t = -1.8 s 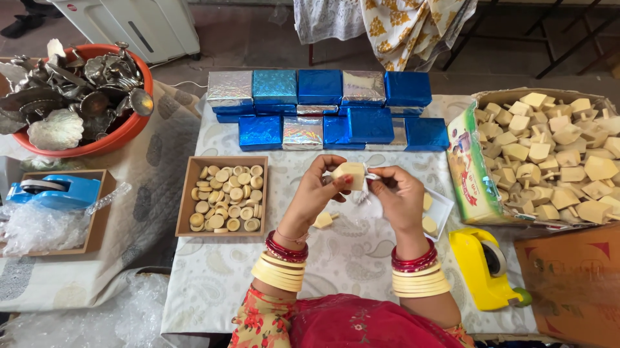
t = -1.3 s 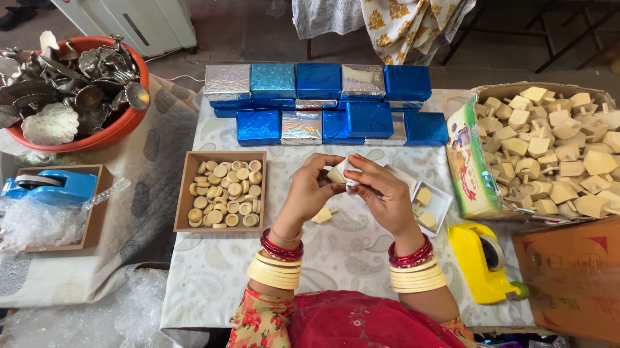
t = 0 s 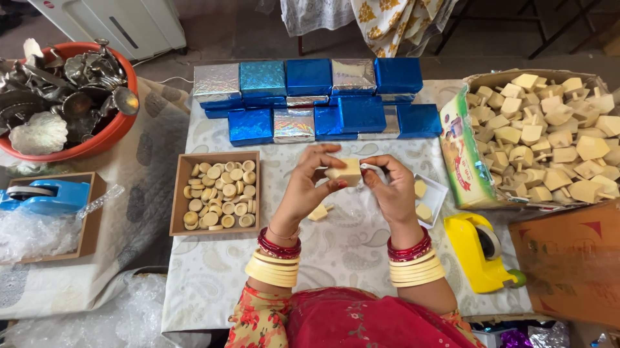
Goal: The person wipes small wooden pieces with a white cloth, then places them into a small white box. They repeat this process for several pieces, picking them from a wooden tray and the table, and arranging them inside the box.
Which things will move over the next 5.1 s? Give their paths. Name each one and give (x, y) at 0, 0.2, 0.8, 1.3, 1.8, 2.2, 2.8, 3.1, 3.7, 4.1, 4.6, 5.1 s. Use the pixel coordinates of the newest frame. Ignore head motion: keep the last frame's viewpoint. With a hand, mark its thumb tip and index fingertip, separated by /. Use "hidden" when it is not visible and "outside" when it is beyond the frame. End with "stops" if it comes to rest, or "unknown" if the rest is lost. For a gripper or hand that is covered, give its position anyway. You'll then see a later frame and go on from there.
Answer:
white cloth: (369, 180) (374, 184) (382, 178) (382, 189) (397, 182) (360, 173) (362, 181) (372, 184) (352, 183) (360, 173) (357, 185) (351, 184)
wooden spinning top: (346, 171) (346, 174) (351, 177) (354, 180) (350, 178) (356, 192) (349, 181) (353, 174) (347, 163) (348, 172) (346, 163) (347, 165)
left hand: (346, 183)/(344, 164) (330, 163)/(336, 162) (337, 170)/(335, 155) (359, 190)/(351, 167) (351, 186)/(353, 162) (354, 196)/(355, 164) (356, 192)/(357, 165) (354, 184)/(356, 161) (343, 167)/(354, 155) (345, 172)/(357, 157) (341, 169)/(347, 148) (342, 169)/(350, 153)
right hand: (364, 172)/(364, 164) (365, 173)/(367, 165) (372, 175)/(374, 168) (372, 180)/(373, 172) (404, 168)/(410, 160) (364, 199)/(361, 171) (350, 191)/(354, 169) (368, 185)/(373, 177) (358, 189)/(350, 185) (344, 187)/(361, 157) (358, 186)/(357, 183) (354, 186)/(352, 176)

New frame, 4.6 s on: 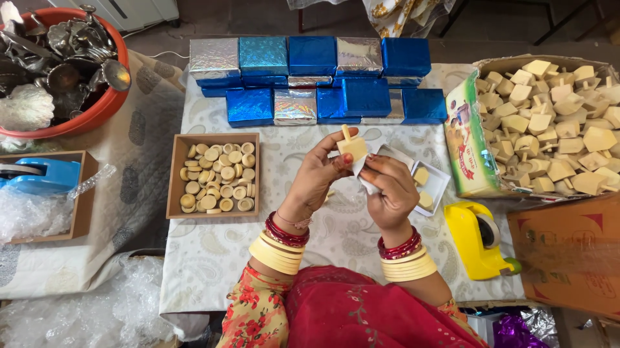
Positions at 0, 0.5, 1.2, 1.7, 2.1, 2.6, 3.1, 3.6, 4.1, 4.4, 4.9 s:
white cloth: (364, 172) (358, 171) (377, 167) (385, 168) (382, 160) (394, 175) (383, 162) (375, 173) (376, 181) (378, 167) (375, 167)
wooden spinning top: (353, 149) (354, 151) (357, 157) (359, 148) (365, 156) (369, 155) (369, 156) (356, 156) (365, 161) (365, 167) (365, 167)
left hand: (347, 155)/(353, 132) (348, 154)/(356, 137) (359, 167)/(359, 144) (345, 152)/(338, 137) (355, 165)/(355, 135) (354, 155)/(357, 142) (360, 167)/(359, 146) (339, 151)/(344, 142) (347, 161)/(354, 153) (351, 163)/(358, 156) (352, 167)/(362, 160)
right hand: (364, 173)/(364, 170) (361, 173)/(359, 163) (364, 172)/(377, 144) (379, 161)/(385, 160) (378, 168)/(382, 148) (384, 173)/(391, 177) (386, 165)/(392, 147) (377, 171)/(378, 161) (379, 170)/(375, 159) (376, 163)/(372, 146) (376, 163)/(370, 143)

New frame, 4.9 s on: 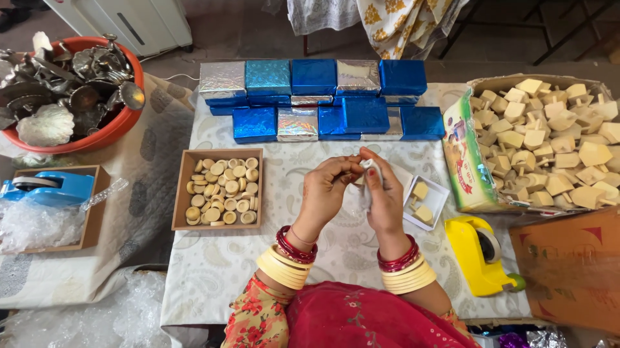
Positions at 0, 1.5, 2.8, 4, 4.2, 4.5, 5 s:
white cloth: (370, 174) (381, 195) hidden (385, 205) (375, 193) (383, 188) (372, 183)
wooden spinning top: (360, 174) (373, 185) (373, 201) (393, 233) stops
wooden spinning top: (319, 204) (319, 204) hidden (359, 181) (375, 175) (375, 183) (357, 176)
left hand: (349, 175)/(358, 167) (373, 189)/(371, 164) (372, 201)/(377, 185) (351, 182)/(355, 174) (370, 187)/(375, 172) (376, 199)/(376, 174) (362, 188)/(364, 168)
right hand: (370, 170)/(365, 152) (388, 184)/(380, 172) (378, 207)/(380, 195) (386, 203)/(385, 183) (376, 190)/(381, 163) (394, 176)/(385, 161) (371, 184)/(373, 166)

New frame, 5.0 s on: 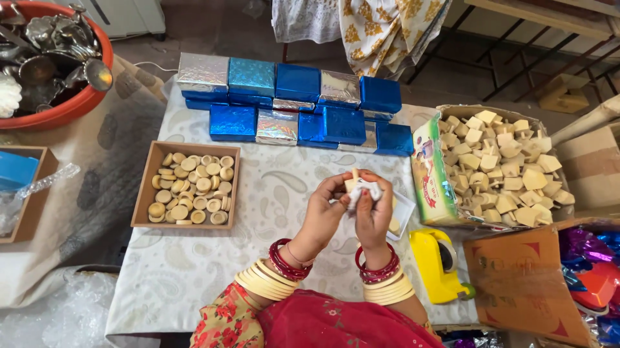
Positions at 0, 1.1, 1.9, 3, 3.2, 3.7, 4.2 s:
white cloth: (363, 192) (374, 184) (367, 187) (344, 185) (352, 179) (357, 192) (358, 188)
wooden spinning top: (354, 185) (351, 181) (342, 176) (334, 177) (336, 185) (339, 186) (338, 197)
left hand: (349, 196)/(352, 177) (342, 180)/(350, 166) (334, 176)/(345, 167) (328, 179)/(330, 175) (333, 184)/(335, 182) (327, 182)/(336, 181) (334, 190)/(347, 186)
right hand: (363, 193)/(364, 176) (385, 163)/(370, 156) (384, 166)/(365, 160) (353, 175)/(340, 166) (359, 172)/(349, 163) (378, 180)/(361, 163) (367, 175)/(352, 167)

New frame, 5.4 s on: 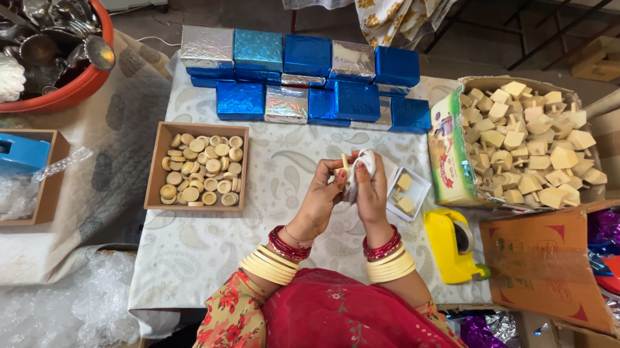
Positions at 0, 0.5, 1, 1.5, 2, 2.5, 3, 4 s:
white cloth: (360, 172) (344, 183) (359, 175) (365, 174) (349, 192) (343, 196) (318, 191) (329, 192)
wooden spinning top: (343, 174) (337, 169) (345, 170) (348, 175) (347, 175) (315, 188) stops
left hand: (342, 171)/(345, 165) (323, 166)/(337, 159) (334, 170)/(349, 165) (344, 178)/(345, 170) (334, 169)/(341, 165) (316, 196)/(315, 179) (309, 200)/(312, 181) (313, 193)/(310, 177)
right hand: (361, 165)/(356, 155) (344, 181)/(342, 155) (363, 170)/(352, 158) (371, 166)/(365, 150) (353, 175)/(343, 158) (356, 172)/(350, 180) (322, 192)/(318, 176) (337, 181)/(341, 179)

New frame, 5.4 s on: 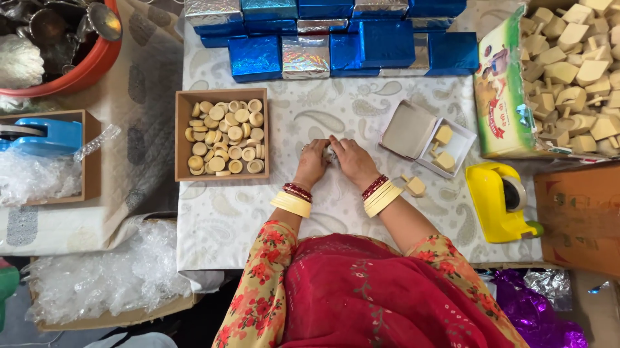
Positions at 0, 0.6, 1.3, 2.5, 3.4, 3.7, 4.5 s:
white cloth: (331, 154) (345, 154) (334, 159) (338, 163) hidden hidden (371, 182)
wooden spinning top: hidden (331, 154) hidden (334, 160) (331, 163) (339, 166) (432, 192)
left hand: (326, 158)/(328, 141) (329, 160)/(333, 147) (324, 163)/(333, 146) (331, 149)/(336, 152) (323, 151)/(328, 154) (328, 156)/(328, 159) (333, 162)/(335, 161)
right hand: (340, 153)/(329, 137) (345, 147)/(338, 148) (343, 155)/(336, 138) (341, 170)/(340, 148) (347, 193)/(356, 167) (338, 179)/(347, 161) (427, 205)/(441, 191)

